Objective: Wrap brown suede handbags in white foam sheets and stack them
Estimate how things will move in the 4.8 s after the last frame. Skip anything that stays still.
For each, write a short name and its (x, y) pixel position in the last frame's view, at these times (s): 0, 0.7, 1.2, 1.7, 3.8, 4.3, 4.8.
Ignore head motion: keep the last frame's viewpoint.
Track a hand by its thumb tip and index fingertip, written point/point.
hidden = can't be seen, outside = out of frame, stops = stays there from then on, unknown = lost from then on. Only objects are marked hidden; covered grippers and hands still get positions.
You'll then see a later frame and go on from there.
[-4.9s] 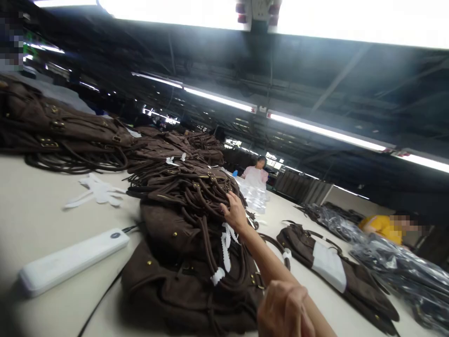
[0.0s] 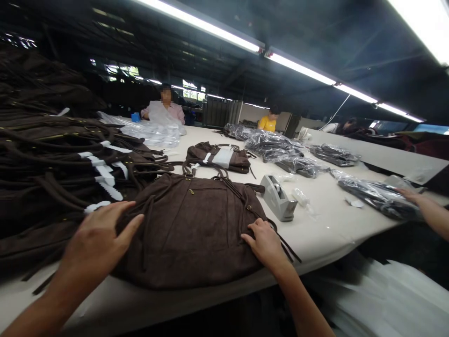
brown suede handbag: (193, 229) (200, 237) (189, 237) (207, 236) (190, 214) stops
left hand: (137, 220)/(131, 205) (133, 224)/(135, 220) unknown
right hand: (245, 234)/(248, 231) (280, 238)/(279, 243) (282, 248)/(278, 255) (289, 229)/(286, 240) (194, 179)/(196, 183) (208, 186)/(213, 185) (197, 183)/(199, 187)

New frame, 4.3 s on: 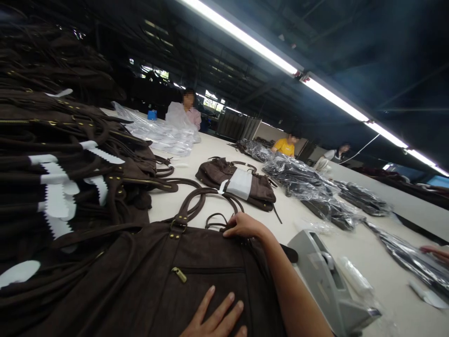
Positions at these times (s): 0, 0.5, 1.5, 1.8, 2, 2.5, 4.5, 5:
brown suede handbag: (186, 290) (183, 288) (178, 302) (177, 304) (176, 305) (173, 313) hidden outside
right hand: (224, 233)/(230, 233) (208, 223)/(210, 230) (193, 228)/(210, 227) (195, 232)/(205, 229) (198, 234)/(204, 230) (215, 225)/(220, 219) outside unknown

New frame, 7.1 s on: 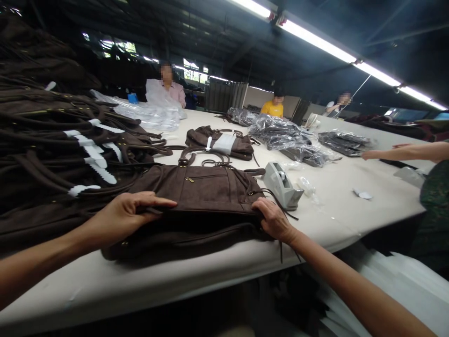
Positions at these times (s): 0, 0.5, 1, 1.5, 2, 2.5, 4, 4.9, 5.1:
brown suede handbag: (196, 208) (198, 206) (203, 176) (190, 204) (190, 208) (191, 208) (197, 200) (209, 197) (207, 196)
left hand: (156, 207)/(173, 200) (152, 250)/(173, 226) (132, 180)/(151, 172) (121, 228)/(159, 223) (110, 236)/(145, 229) (185, 243)/(204, 215) (248, 208)/(251, 193) (257, 200)/(247, 180) (259, 202)/(250, 181)
right hand: (264, 217)/(249, 210) (253, 235)/(252, 221) (273, 186)/(264, 186) (253, 236)/(226, 224) (243, 246)/(229, 235) (244, 246)/(231, 238) unknown

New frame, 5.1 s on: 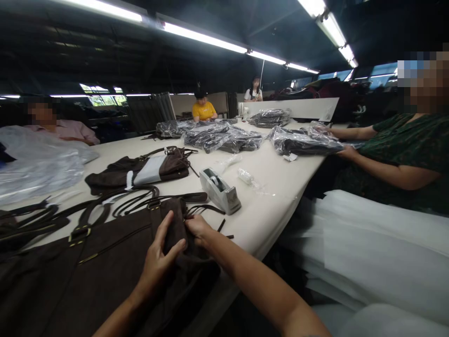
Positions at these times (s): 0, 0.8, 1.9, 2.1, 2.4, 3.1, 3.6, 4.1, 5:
brown suede handbag: (105, 276) (86, 298) (81, 305) (89, 298) (88, 294) (98, 293) (95, 297) (101, 294) (112, 294)
left hand: (184, 236)/(172, 212) (165, 228)/(161, 221) (164, 226)/(162, 208) (175, 219)/(170, 205) (187, 223)/(185, 207) (188, 227)/(182, 207) (183, 229)/(182, 206) (200, 221)/(192, 204) (195, 228)/(195, 211)

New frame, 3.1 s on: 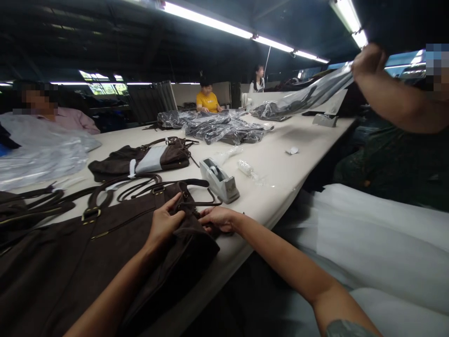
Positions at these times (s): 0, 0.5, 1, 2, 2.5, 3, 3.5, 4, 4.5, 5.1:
brown suede handbag: (102, 267) (100, 270) (106, 268) (114, 268) (112, 265) (106, 269) (109, 278) (104, 291) (108, 284) (157, 263)
left hand: (186, 213)/(181, 194) (181, 214)/(181, 193) (198, 208)/(191, 192) (194, 214)/(194, 198) (205, 211)/(196, 199) (200, 206)/(198, 204) (222, 247)/(216, 224) (229, 259)/(201, 235) (215, 267)/(215, 239) (244, 259)/(238, 254)
right hand: (196, 224)/(195, 220) (189, 228)/(192, 228) unknown

